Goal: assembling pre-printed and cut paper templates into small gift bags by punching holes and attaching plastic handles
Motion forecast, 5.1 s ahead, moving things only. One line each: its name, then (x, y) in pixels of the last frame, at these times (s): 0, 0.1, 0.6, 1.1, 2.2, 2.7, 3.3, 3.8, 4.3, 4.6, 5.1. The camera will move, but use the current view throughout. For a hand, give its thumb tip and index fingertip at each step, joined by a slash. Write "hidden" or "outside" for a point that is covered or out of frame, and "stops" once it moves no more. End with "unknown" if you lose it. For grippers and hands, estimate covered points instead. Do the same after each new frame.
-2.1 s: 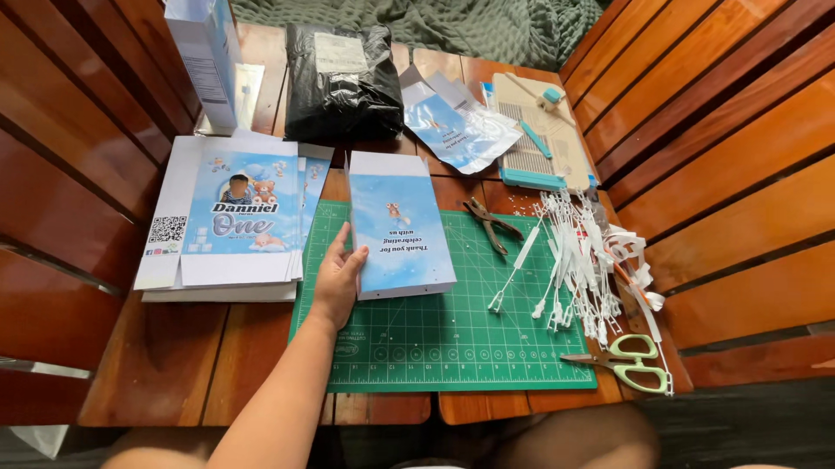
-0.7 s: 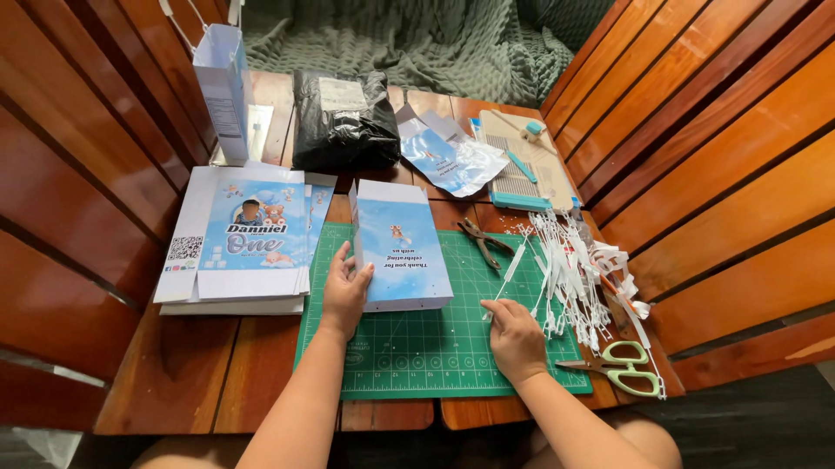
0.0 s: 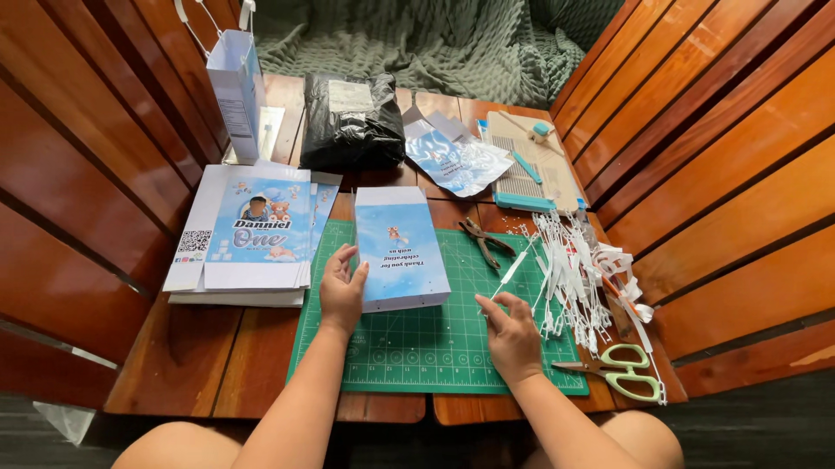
blue printed paper gift bag: (399, 249) (399, 249) (394, 243) (395, 245) (393, 247) (386, 250) (386, 250) (393, 244) (400, 237) (402, 239) (406, 214)
white plastic handle: (513, 268) (511, 266) (501, 214) (495, 375) (452, 368) (463, 364) (451, 370) (444, 375) (422, 370) (419, 371) (432, 344)
left hand: (366, 264)/(355, 249) (355, 263)/(351, 252) (418, 299)/(422, 302) (422, 274)/(427, 291) (429, 289)/(427, 289) (426, 278)/(431, 288) (423, 271)/(429, 283) (426, 278)/(431, 295) (430, 269)/(432, 285) (432, 279)/(434, 293) (440, 247)/(442, 273)
right hand: (490, 315)/(478, 301) (487, 315)/(478, 300) (566, 233)/(586, 223) (452, 302)/(452, 289) (433, 290)/(435, 285) (433, 291)/(434, 284) (433, 294)/(431, 281) (437, 286)/(450, 295) (436, 280)/(447, 298) (438, 282)/(451, 303) (441, 258)/(449, 268)

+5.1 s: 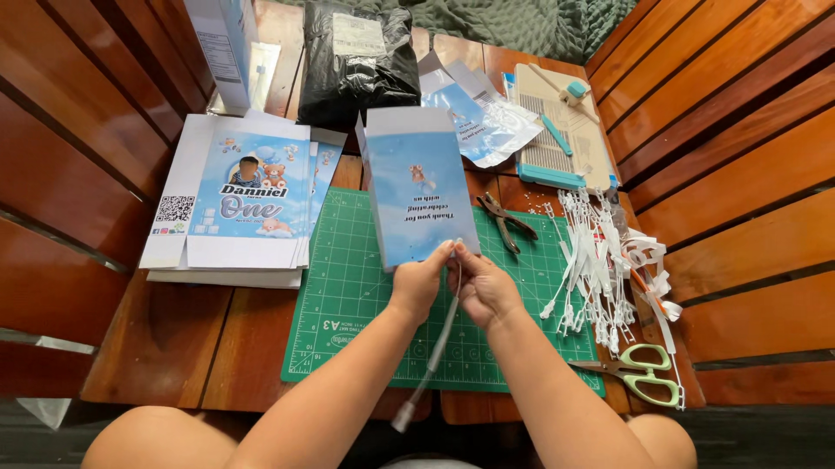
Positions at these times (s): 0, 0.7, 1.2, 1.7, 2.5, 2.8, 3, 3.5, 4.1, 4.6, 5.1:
blue printed paper gift bag: (420, 189) (435, 165) (401, 175) (375, 185) (398, 211) (383, 194) (387, 185) (376, 184) (390, 180) (389, 180) (397, 181)
white plastic handle: (442, 339) (454, 328) (449, 335) (453, 304) (455, 340) (472, 297) (469, 264) (455, 253) (450, 299) (449, 301) (449, 310)
left hand: (460, 234)/(459, 262) (429, 241)/(435, 259) (391, 214)/(377, 208) (367, 208)/(363, 206) (388, 231)/(385, 232) (388, 223)/(373, 224) (396, 223)/(376, 225) (393, 222)/(372, 227) (407, 227)/(379, 227) (409, 224)/(382, 226) (417, 231)/(389, 227)
right hand: (458, 243)/(466, 254) (465, 227)/(473, 241) (450, 231)/(453, 243) (486, 360)/(451, 350) (420, 442)/(407, 422) (413, 331)/(403, 319) (420, 289)/(420, 279) (416, 279)/(418, 264) (419, 265)/(425, 253) (423, 256)/(425, 248) (425, 259)/(431, 260)

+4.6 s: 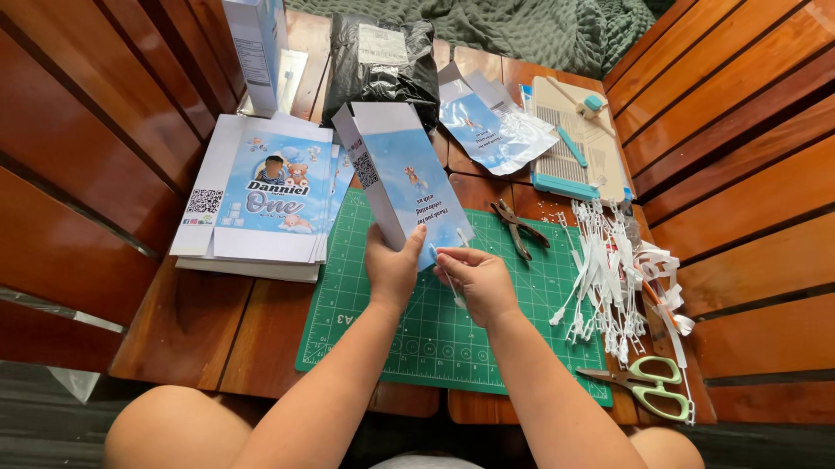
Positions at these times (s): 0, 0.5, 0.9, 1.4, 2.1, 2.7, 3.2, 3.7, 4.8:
blue printed paper gift bag: (407, 182) (415, 183) (425, 184) (435, 185) (440, 178) (437, 180) (434, 179) (434, 181) (414, 205)
white plastic handle: (461, 302) (460, 310) (451, 312) (462, 321) (460, 321) (456, 321) (455, 317) stops
left hand: (425, 225)/(399, 226) (432, 232)/(405, 228) (438, 232)/(415, 230) (441, 238)/(419, 232) (442, 237)/(415, 224) (442, 237)/(417, 226) (438, 235)/(412, 225) (440, 237)/(412, 226) (400, 220)/(380, 221)
right hand: (437, 256)/(439, 250) (439, 260)/(444, 261) (440, 261)/(445, 265) (444, 260)/(441, 269) (441, 264)/(438, 268) (445, 254)/(437, 260) (443, 261)/(441, 266) (441, 266)/(443, 268) (614, 303)/(633, 297)

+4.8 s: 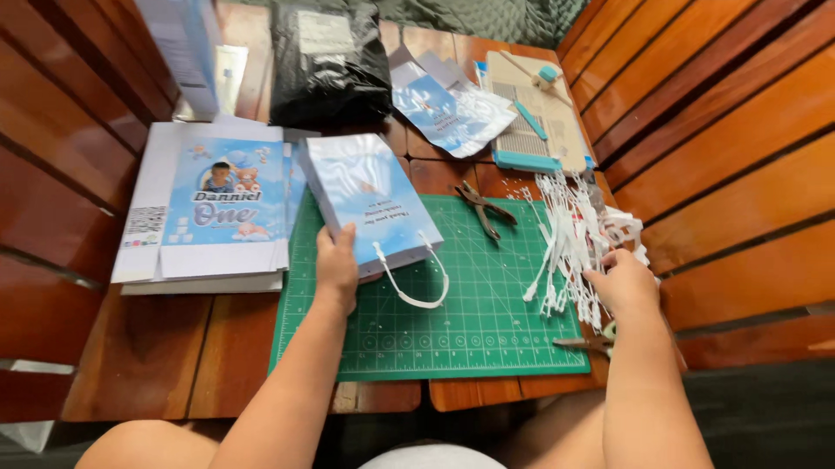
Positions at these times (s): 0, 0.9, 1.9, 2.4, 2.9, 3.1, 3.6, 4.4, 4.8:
blue printed paper gift bag: (372, 199) (375, 200) (342, 200) (349, 200) (355, 199) (369, 197) (348, 192) (358, 183) (354, 178)
white plastic handle: (425, 305) (429, 300) (309, 328) (358, 314) (372, 325) (388, 329) (403, 315) (415, 299) (413, 295)
white plastic handle: hidden (637, 277) (505, 338) (488, 341) (491, 345) (485, 339) (469, 322) stops
left hand: (358, 217)/(339, 220) (356, 258)/(335, 235) (382, 256)/(421, 274) (357, 250)/(353, 260) (382, 228)/(381, 242) (396, 220)/(394, 233) (381, 198)/(385, 216) (407, 219)/(414, 240) (404, 216)/(404, 229)
right hand: (584, 273)/(601, 265) (631, 246)/(643, 238) (512, 245)/(491, 235) (477, 258)/(471, 247) (452, 278)/(457, 271) (449, 271)/(454, 271) (408, 249)/(422, 230) (417, 239)/(420, 226) (411, 239)/(416, 228)

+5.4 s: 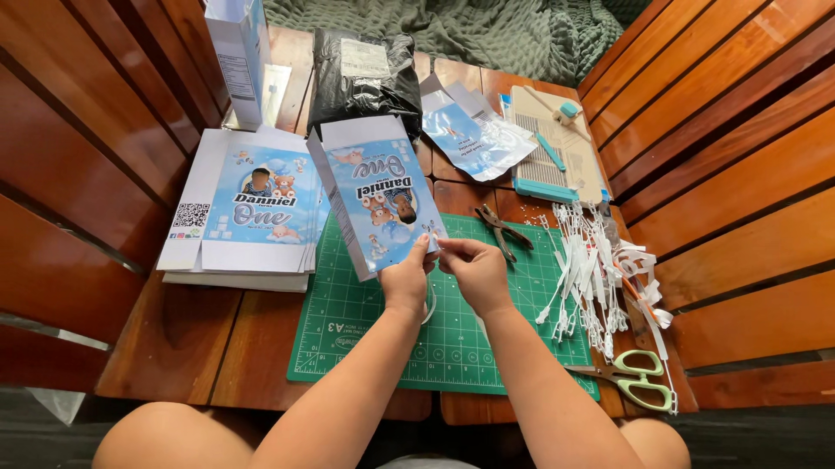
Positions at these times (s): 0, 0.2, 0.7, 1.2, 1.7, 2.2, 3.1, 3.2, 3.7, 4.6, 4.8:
blue printed paper gift bag: (381, 194) (379, 197) (384, 214) (378, 199) (378, 200) (404, 171) (404, 186) stops
white plastic handle: (429, 314) (427, 315) (433, 330) (382, 297) (380, 293) (398, 301) (433, 316) (433, 318) stops
white plastic handle: (483, 328) (480, 334) (472, 338) (476, 340) (467, 345) (442, 336) (420, 336) (422, 346) (426, 345) (432, 346) (432, 348)
right hand: (444, 254)/(439, 242) (442, 253)/(438, 242) (441, 252)/(439, 240) (440, 253)/(437, 237) (434, 253)/(437, 247) (443, 236)/(444, 245) (445, 230)/(456, 252) (442, 229)/(454, 250) (442, 233)/(449, 246) (434, 240)/(441, 250) (435, 237)/(440, 248)

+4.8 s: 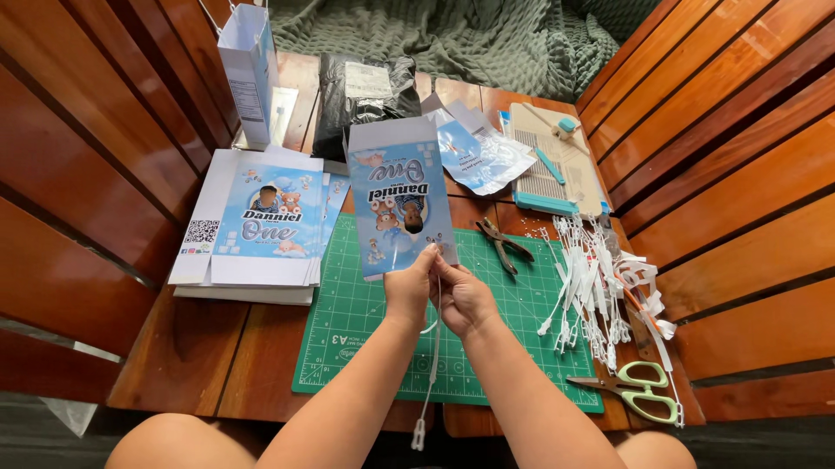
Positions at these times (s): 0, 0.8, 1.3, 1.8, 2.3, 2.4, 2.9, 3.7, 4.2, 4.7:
blue printed paper gift bag: (403, 197) (391, 225) (394, 232) (395, 230) (397, 233) (395, 232) (392, 232) (401, 223) stops
white plastic handle: (428, 330) (414, 347) (401, 353) (405, 350) (415, 355) (417, 353) (431, 337) (487, 278) (467, 292) (448, 306)
white plastic handle: (434, 360) (455, 363) (440, 364) (453, 361) (450, 361) (446, 367) (482, 293) (500, 282) (499, 278) (491, 269)
left hand: (439, 238)/(433, 243) (427, 244)/(426, 264) (341, 248)/(332, 242) (382, 244)/(355, 252) (378, 252)/(382, 258) (377, 253)/(381, 259) (388, 250)/(377, 261) (395, 259)/(410, 258) (418, 263)/(407, 259) (423, 260)/(404, 258)
right hand: (436, 250)/(441, 260) (428, 267)/(432, 271) (460, 263)/(459, 255) (445, 268)/(440, 249) (444, 436)/(416, 440) (435, 460)/(422, 459) (424, 315)/(418, 300) (439, 301)/(435, 285) (446, 295)/(442, 282) (446, 287)/(442, 273)

